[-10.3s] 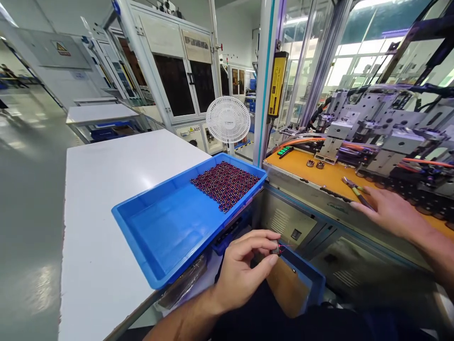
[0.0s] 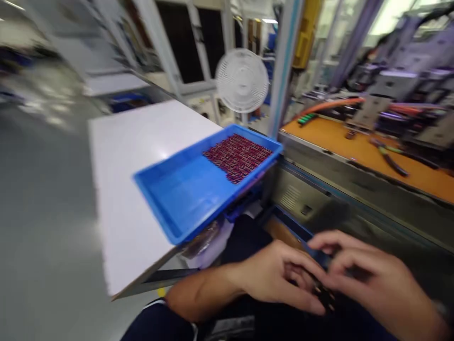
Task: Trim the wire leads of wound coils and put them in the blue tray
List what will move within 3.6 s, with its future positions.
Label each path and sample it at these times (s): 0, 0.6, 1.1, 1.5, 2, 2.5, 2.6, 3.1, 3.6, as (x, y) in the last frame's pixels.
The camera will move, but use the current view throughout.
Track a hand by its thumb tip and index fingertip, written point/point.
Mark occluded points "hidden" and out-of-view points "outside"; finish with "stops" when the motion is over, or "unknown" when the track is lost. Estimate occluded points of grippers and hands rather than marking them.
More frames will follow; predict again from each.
small wound coil: (326, 296) (326, 285) (328, 289) (331, 293) (326, 287) (333, 296) (332, 297) (332, 297) (331, 290)
left hand: (331, 325)/(333, 294) (330, 308)/(332, 277) (333, 311)/(337, 283) (332, 319)/(332, 284) (333, 325)/(340, 279) (332, 332)/(341, 289) (330, 330)/(340, 290) outside/(344, 291) outside/(345, 286)

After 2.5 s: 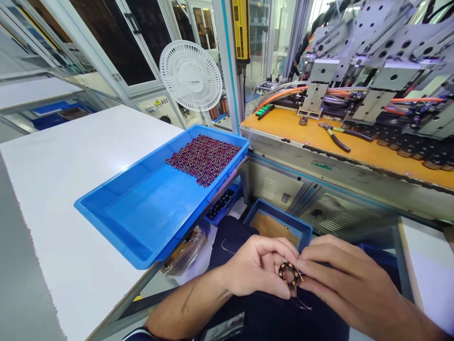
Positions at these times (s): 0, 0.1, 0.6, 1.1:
left hand: (288, 308)/(296, 266) (286, 307)/(295, 266) (288, 325)/(299, 267) (296, 318)/(299, 262)

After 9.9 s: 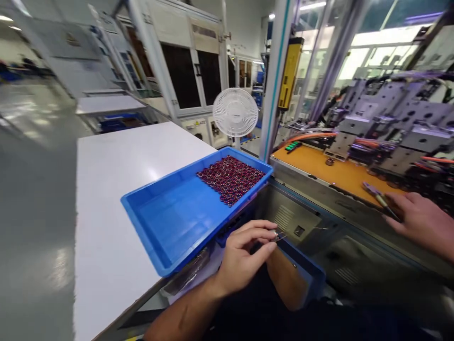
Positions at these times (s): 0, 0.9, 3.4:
small wound coil: (274, 236) (295, 259) (302, 270)
left hand: (276, 244)/(278, 239) (295, 269)/(301, 265) (299, 283)/(298, 270)

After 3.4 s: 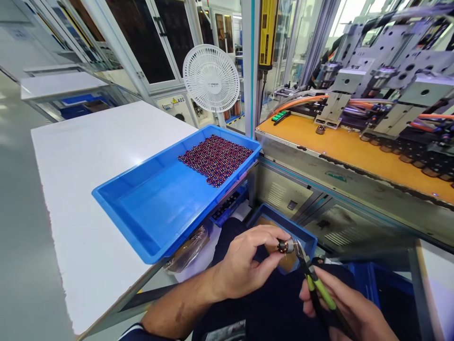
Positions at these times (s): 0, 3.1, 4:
small wound coil: (321, 130) (321, 130) (312, 162)
left hand: (284, 258)/(280, 248) (216, 167)/(212, 156) (315, 170)/(308, 140)

